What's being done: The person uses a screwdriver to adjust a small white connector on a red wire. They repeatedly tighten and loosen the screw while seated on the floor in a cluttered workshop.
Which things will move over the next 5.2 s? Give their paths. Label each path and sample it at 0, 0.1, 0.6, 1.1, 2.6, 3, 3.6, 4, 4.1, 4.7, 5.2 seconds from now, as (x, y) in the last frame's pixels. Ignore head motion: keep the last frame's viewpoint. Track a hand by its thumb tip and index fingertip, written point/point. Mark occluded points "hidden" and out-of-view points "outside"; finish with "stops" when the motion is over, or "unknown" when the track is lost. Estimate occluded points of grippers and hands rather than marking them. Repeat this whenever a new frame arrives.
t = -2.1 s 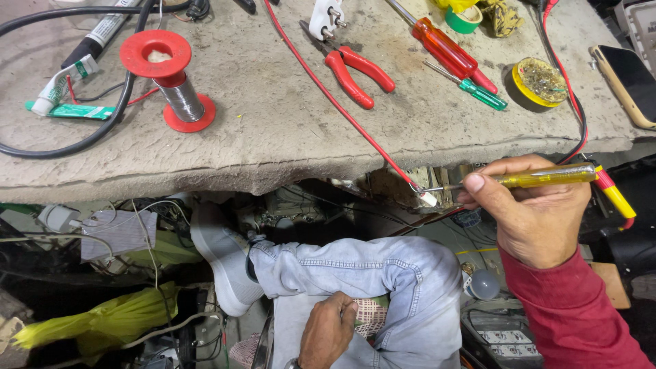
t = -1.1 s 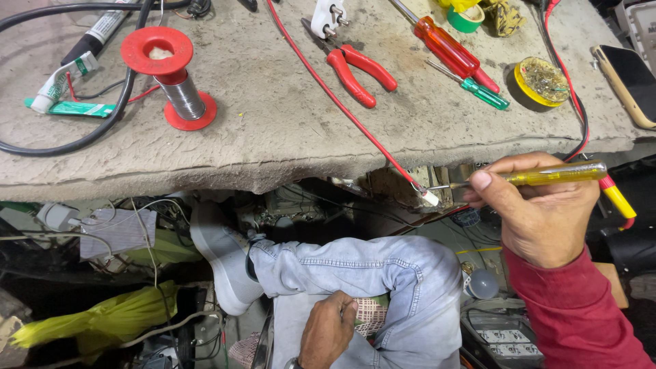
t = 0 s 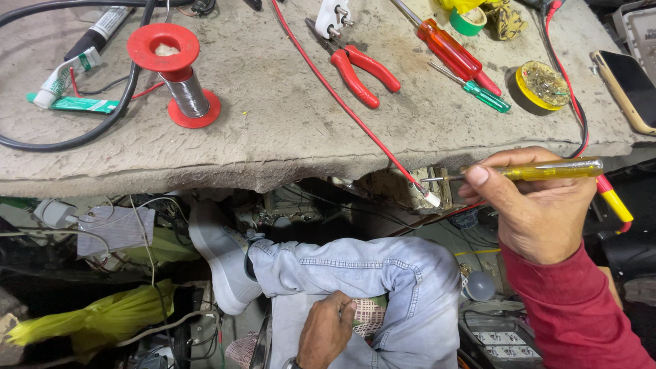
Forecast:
yellow-handled screwdriver: (516, 173) (518, 175) (516, 177) (516, 180) (511, 190) (511, 190) (514, 204) (512, 207) (512, 210) (507, 210) (509, 215)
right hand: (477, 174)/(489, 167) (480, 174)/(491, 170) (478, 178)/(488, 175) (474, 178)/(486, 179) (467, 187)/(480, 184) (465, 186)/(478, 184) (465, 192)/(481, 192) (463, 193)/(480, 195) (462, 194)/(479, 196) stops

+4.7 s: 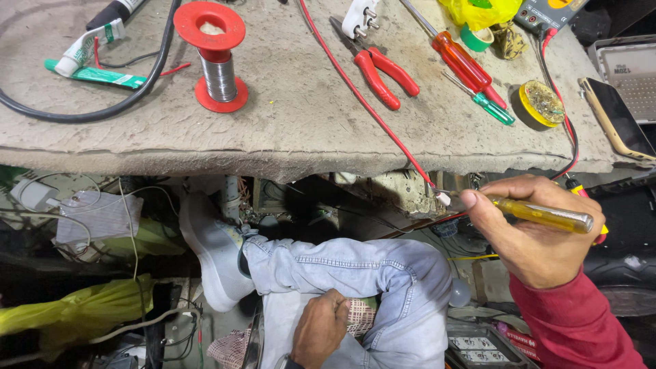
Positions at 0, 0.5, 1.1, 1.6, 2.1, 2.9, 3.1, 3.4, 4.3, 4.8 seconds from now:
yellow-handled screwdriver: (516, 207) (518, 212) (515, 214) (517, 215) (516, 216) (524, 209) (529, 206) (526, 198) (535, 185) (528, 183)
left hand: (347, 300)/(343, 306) (349, 300)/(343, 307) (348, 301)/(343, 307) (350, 300)/(345, 309) (349, 301)/(345, 309) (351, 302)/(347, 309) (351, 302)/(347, 310) (350, 301)/(346, 309) (443, 272)/(423, 264) (468, 203)/(448, 200)
right hand: (471, 195)/(487, 196) (472, 196)/(487, 197) (472, 200)/(487, 200) (473, 201)/(488, 201) (473, 202)/(489, 203) (482, 193)/(496, 197) (485, 191)/(497, 196) (484, 190)/(495, 189) (501, 175)/(510, 177) (498, 175)/(503, 175)

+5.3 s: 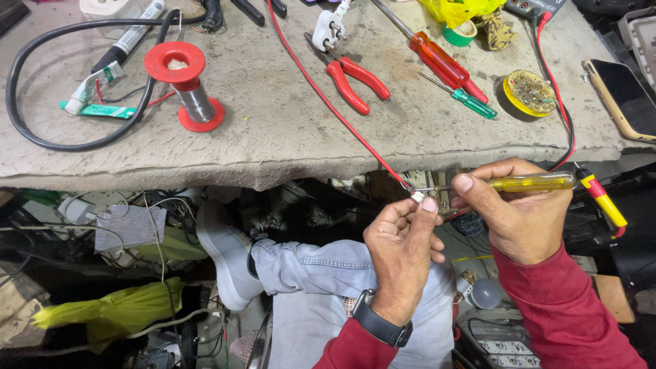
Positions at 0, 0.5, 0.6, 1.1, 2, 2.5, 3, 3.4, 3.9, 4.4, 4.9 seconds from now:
yellow-handled screwdriver: (496, 186) (502, 184) (494, 187) (497, 188) (495, 187) (496, 185) (491, 182) (493, 176) (486, 177) (493, 174) (501, 173)
left hand: (431, 202)/(430, 204) (426, 209)/(427, 211) (427, 210)/(427, 211) (427, 211)/(425, 213) (426, 211)/(425, 212) (425, 212)/(424, 211) (424, 212)/(424, 211) (422, 212)/(424, 211) (422, 211)/(426, 212) (428, 213)/(429, 209) (410, 205)/(436, 191)
right hand: (463, 181)/(471, 179) (468, 180)/(474, 179) (463, 182)/(470, 181) (462, 184)/(469, 182) (459, 184)/(467, 183) (461, 181)/(468, 180) (461, 180)/(467, 179) (463, 174)/(469, 174) (459, 174)/(465, 174) (468, 169)/(473, 170) (474, 171)/(480, 172)

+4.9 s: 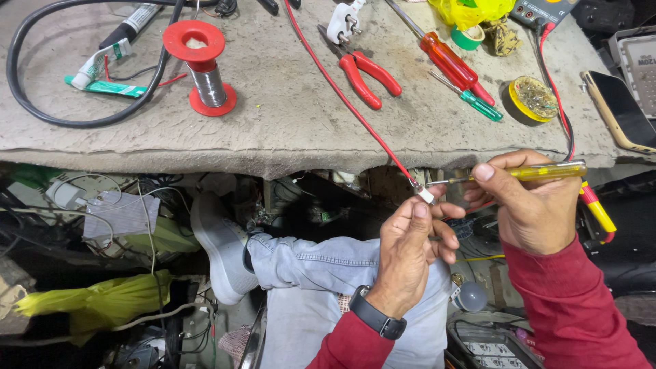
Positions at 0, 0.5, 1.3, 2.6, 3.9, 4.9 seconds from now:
yellow-handled screwdriver: (509, 174) (502, 178) (499, 183) (500, 183) (498, 183) (500, 192)
left hand: (419, 202)/(443, 191) (422, 203)/(440, 201) (419, 204)/(435, 205) (422, 207)/(433, 210) stops
right hand: (484, 172)/(489, 173) (474, 173)/(481, 173) (468, 179)/(475, 178) (467, 179)/(474, 180) (472, 196)/(476, 180) (465, 197)/(474, 188)

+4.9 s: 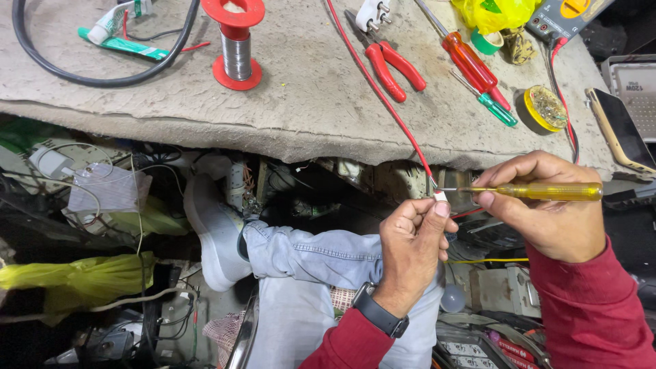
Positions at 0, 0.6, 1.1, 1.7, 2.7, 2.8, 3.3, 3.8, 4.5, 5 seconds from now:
yellow-handled screwdriver: (521, 191) (525, 190) (522, 186) (524, 176) (364, 243) (325, 247) (255, 310) (268, 306) (274, 292) (515, 175)
small white connector on a red wire: (441, 198) (442, 197) (439, 196) (438, 194) hidden hidden hidden hidden hidden (467, 151)
left hand: (444, 206)/(447, 207) (446, 206)/(448, 208) (443, 205)/(448, 207) (440, 204)/(451, 201) (424, 222)/(423, 207) (393, 220)/(390, 206) (377, 210)/(384, 207) (358, 204)/(369, 201) (327, 240)/(345, 237) (409, 228)/(411, 219)
right hand: (485, 194)/(495, 185) (486, 194)/(494, 184) (487, 194)/(497, 184) (498, 184)/(505, 176) (354, 246)/(351, 235) (323, 253)/(319, 242) (256, 320)/(255, 304) (267, 313)/(266, 299) (282, 283)/(278, 289) (559, 171)/(526, 182)

